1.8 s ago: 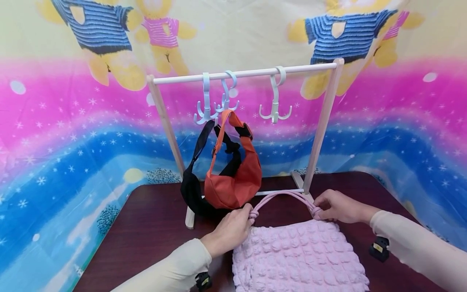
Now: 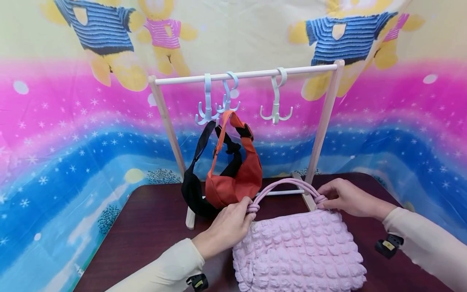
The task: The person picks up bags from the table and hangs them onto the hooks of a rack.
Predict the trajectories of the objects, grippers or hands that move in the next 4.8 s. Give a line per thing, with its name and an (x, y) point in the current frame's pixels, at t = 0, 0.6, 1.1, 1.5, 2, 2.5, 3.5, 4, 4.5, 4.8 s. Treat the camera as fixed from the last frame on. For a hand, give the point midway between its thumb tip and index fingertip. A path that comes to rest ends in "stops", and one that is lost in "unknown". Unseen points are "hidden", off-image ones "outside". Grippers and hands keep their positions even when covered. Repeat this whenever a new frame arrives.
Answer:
pink puffy handbag: (297, 251) (296, 249) (294, 246) (291, 241) (288, 232) (284, 222) (286, 209) (285, 201) (285, 193) (285, 191)
left hand: (256, 212) (256, 210) (256, 207) (256, 204) (256, 200) (254, 194) (253, 179) (250, 170) (249, 160) (248, 157)
right hand: (319, 205) (319, 200) (320, 196) (320, 193) (320, 187) (320, 182) (325, 165) (326, 155) (326, 148) (327, 146)

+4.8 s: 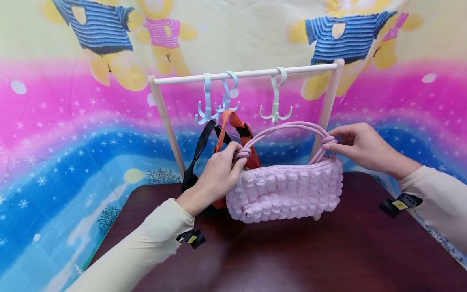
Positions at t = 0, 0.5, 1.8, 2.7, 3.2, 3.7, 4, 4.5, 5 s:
pink puffy handbag: (285, 191) (283, 184) (278, 177) stops
left hand: (248, 156) (247, 147) (245, 135) stops
right hand: (326, 146) (324, 138) (319, 129) (317, 129) stops

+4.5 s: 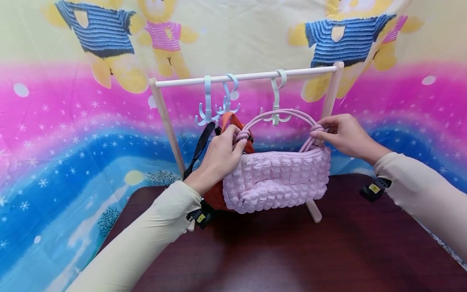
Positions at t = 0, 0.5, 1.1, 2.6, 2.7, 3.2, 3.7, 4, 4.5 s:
pink puffy handbag: (277, 180) (277, 181) (276, 182) (276, 186) (276, 186) (276, 188) (276, 189) stops
left hand: (247, 138) (248, 139) (248, 140) (248, 145) (248, 146) (250, 147) (251, 150) (252, 153) (255, 158)
right hand: (314, 132) (314, 134) (313, 135) (311, 140) (312, 140) (313, 142) (311, 145) (309, 147) (308, 151)

